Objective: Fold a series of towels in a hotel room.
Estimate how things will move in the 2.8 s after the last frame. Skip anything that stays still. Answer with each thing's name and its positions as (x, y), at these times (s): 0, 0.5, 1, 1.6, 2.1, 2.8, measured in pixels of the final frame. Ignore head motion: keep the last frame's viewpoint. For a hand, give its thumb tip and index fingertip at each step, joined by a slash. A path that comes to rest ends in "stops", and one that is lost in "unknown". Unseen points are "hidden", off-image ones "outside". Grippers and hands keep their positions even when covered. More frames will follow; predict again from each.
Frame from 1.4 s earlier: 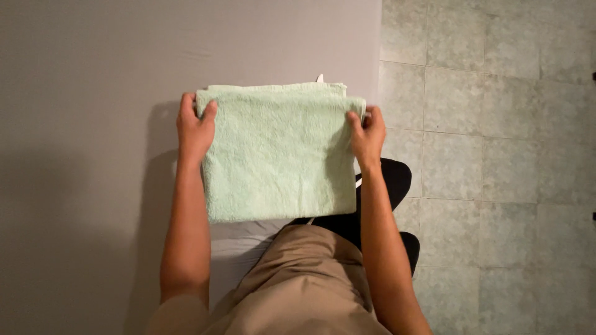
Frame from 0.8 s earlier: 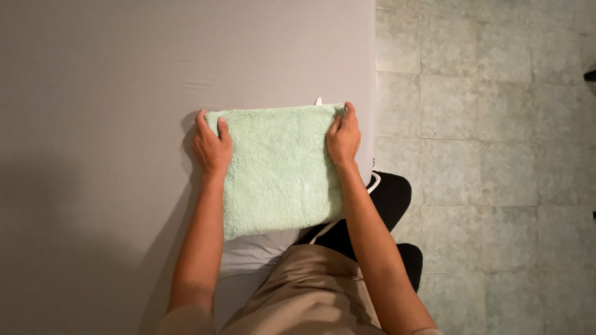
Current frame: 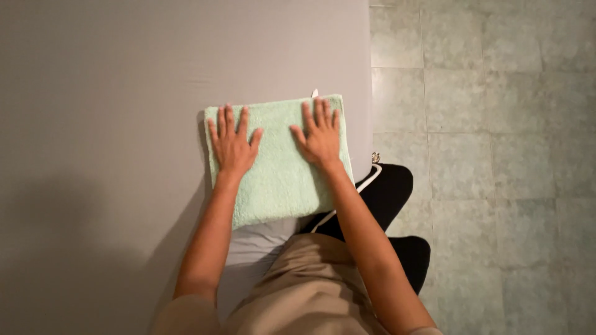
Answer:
light green towel: (278, 160) (289, 129) (289, 129) (289, 127) (313, 189) (337, 303)
left hand: (260, 128)/(243, 107) (266, 130)/(246, 107) (269, 137)/(251, 118) (243, 126)/(221, 131) (258, 171)/(260, 156) (311, 242)/(302, 241)
right hand: (289, 125)/(301, 102) (313, 120)/(323, 100) (320, 130)/(343, 111) (331, 134)/(348, 129) (376, 176)/(380, 172) (401, 296)/(392, 289)

